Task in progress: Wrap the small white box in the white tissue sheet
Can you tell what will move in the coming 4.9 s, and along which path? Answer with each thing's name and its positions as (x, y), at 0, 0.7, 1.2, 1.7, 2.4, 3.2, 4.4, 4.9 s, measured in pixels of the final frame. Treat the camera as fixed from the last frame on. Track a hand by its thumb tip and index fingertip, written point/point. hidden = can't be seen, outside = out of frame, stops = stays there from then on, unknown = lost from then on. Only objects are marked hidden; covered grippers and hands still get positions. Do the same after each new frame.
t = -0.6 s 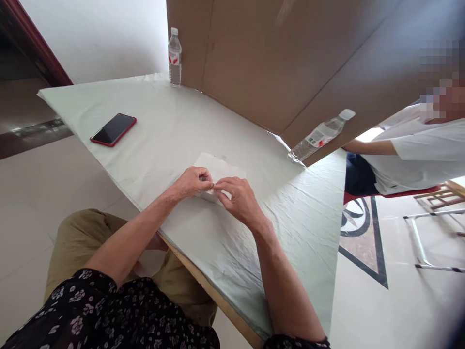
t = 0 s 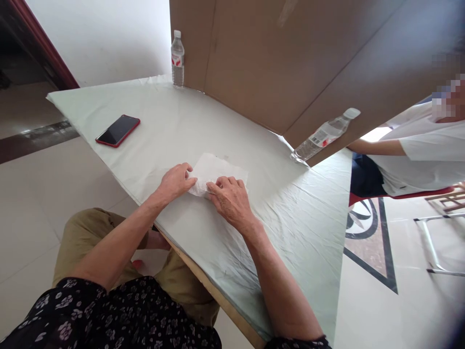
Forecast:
white tissue sheet: (218, 174) (224, 173) (226, 175) (229, 183) (227, 178) (219, 173) stops
left hand: (194, 179)/(192, 173) (199, 183)/(196, 181) (209, 187)/(214, 189) (214, 190)/(216, 189) (214, 191)/(215, 191) (217, 189)/(216, 181) (216, 192)/(224, 185) (215, 191)/(224, 188)
right hand: (211, 193)/(210, 190) (210, 192)/(209, 189) (219, 196)/(215, 187) (240, 189)/(242, 188) (228, 187)/(243, 170) (224, 197)/(220, 171) (218, 171)/(223, 171) (219, 165)/(219, 168)

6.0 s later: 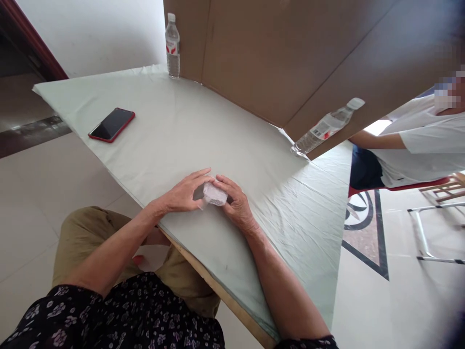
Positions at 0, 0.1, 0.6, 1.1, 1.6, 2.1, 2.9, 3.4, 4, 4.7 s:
small white box with red logo: (214, 195) (216, 193) (218, 196) (218, 191) (214, 195) (216, 192) (217, 191) (215, 185) (210, 181) (212, 182)
white tissue sheet: (214, 194) (216, 193) (219, 191) (219, 186) (215, 191) (217, 189) (217, 188) (214, 183) stops
left hand: (203, 199)/(214, 182) (205, 195)/(215, 181) (219, 189)/(212, 191) (216, 193)/(223, 180) (212, 193)/(220, 175) (214, 188)/(219, 172) (214, 188)/(221, 171) (213, 182)/(216, 167) (208, 174)/(212, 164) (206, 189)/(210, 158)
right hand: (217, 196)/(210, 183) (219, 194)/(211, 182) (223, 184)/(219, 189) (219, 186)/(219, 184) (224, 183)/(222, 188) (220, 167)/(221, 172) (221, 166)/(222, 164) (220, 169)/(219, 162) (217, 178)/(212, 175) (209, 189)/(218, 163)

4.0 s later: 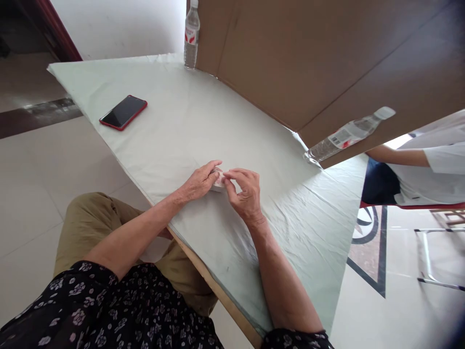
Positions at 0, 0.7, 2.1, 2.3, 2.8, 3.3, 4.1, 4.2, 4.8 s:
small white box with red logo: (219, 180) (221, 181) (223, 178) (222, 178) (222, 178) (224, 182) (221, 192) stops
white tissue sheet: (219, 180) (221, 181) (223, 178) (222, 178) (222, 178) (224, 182) (229, 188) (230, 188) (238, 182)
left hand: (218, 173)/(222, 162) (213, 188)/(221, 156) (213, 186)/(218, 156) (212, 186)/(216, 155) (213, 188)/(217, 157) (214, 190)/(224, 158) (226, 195)/(226, 162) (226, 194)/(225, 162) (230, 194)/(231, 170)
right hand: (227, 178)/(222, 175) (217, 189)/(228, 162) (219, 188)/(233, 164) (225, 187)/(235, 163) (230, 181)/(231, 172) (232, 176)/(227, 178) (255, 172)/(249, 165) (249, 179)/(244, 168) (257, 171)/(256, 175)

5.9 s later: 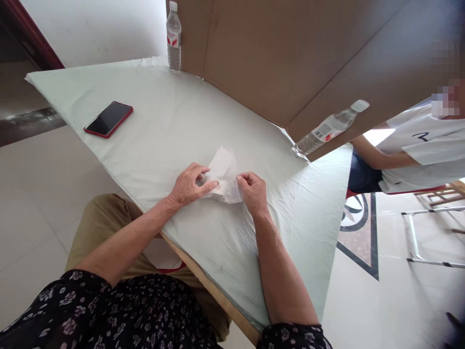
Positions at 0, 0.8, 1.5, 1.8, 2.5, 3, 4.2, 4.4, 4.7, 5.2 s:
small white box with red logo: (217, 189) (217, 183) (217, 183) (217, 183) (217, 183) (268, 192) (270, 193) (270, 193) (269, 193) (217, 184)
white tissue sheet: (225, 178) (219, 177) (216, 172) (220, 171) (217, 183) stops
left hand: (215, 183)/(211, 173) (188, 168)/(188, 170) (203, 166)/(205, 166) (203, 164)/(203, 172) (198, 192)/(209, 173) (200, 194)/(209, 168) (195, 202)/(200, 178) stops
right hand: (238, 177)/(237, 181) (247, 177)/(249, 173) (222, 151)/(225, 160) (249, 159)/(245, 160) (222, 192)/(223, 178) (266, 191)/(274, 181) (217, 215)/(222, 188) (242, 194)/(250, 178) (260, 192)/(271, 182) (213, 193)/(217, 172)

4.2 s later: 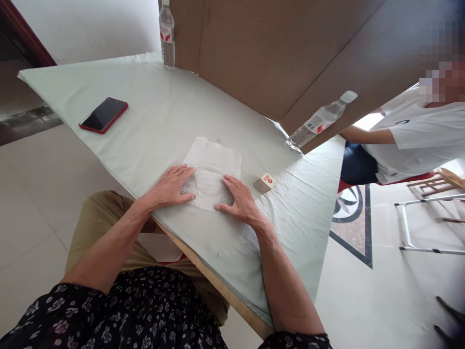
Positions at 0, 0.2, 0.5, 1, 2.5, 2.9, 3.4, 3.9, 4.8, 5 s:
small white box with red logo: (264, 183) (264, 183) (264, 183) (213, 176) (213, 175) (214, 178) (213, 180) (209, 179) hidden hidden
white tissue sheet: (211, 174) (211, 174) (211, 174) (211, 174) (213, 163) (212, 164) (212, 166) (212, 165) (211, 164) (216, 163)
left hand: (192, 194)/(196, 171) (192, 194)/(196, 170) (192, 195)/(196, 169) (192, 195)/(197, 170) (212, 172)/(205, 175) (211, 173)/(205, 177) (208, 173)/(204, 176) (204, 172)/(204, 171) (192, 171)/(190, 168) (200, 170)/(197, 169)
right hand: (214, 206)/(218, 180) (238, 185)/(245, 169) (255, 182)/(265, 173) (209, 185)/(213, 165) (221, 177)/(224, 180) (221, 177)/(224, 181) (222, 177)/(224, 178) (213, 181)/(209, 180) (206, 183)/(203, 177) (206, 183)/(203, 176)

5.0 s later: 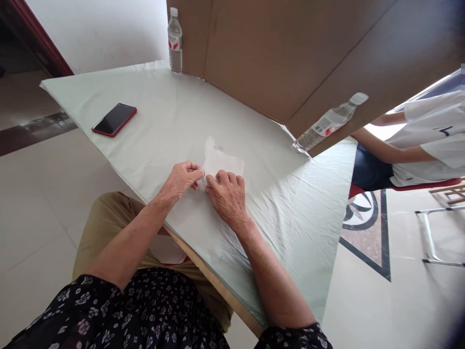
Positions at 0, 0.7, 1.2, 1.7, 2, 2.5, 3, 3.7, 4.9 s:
white tissue sheet: (220, 166) (225, 174) (226, 175) (227, 169) (225, 170) (218, 167) (218, 169) (221, 168) (217, 187)
left hand: (204, 173)/(201, 172) (213, 181)/(217, 182) (214, 184)/(220, 182) (215, 185)/(222, 182) (215, 186)/(223, 178) (216, 182)/(213, 181) (212, 184)/(222, 175) (213, 183)/(223, 180) (207, 194)/(219, 178)
right hand: (210, 186)/(207, 179) (234, 180)/(233, 177) (231, 183)/(243, 173) (225, 177)/(236, 163) (224, 175)/(237, 163) (220, 191)/(218, 163) (224, 175)/(222, 161) (217, 162)/(221, 161) (221, 184)/(218, 182)

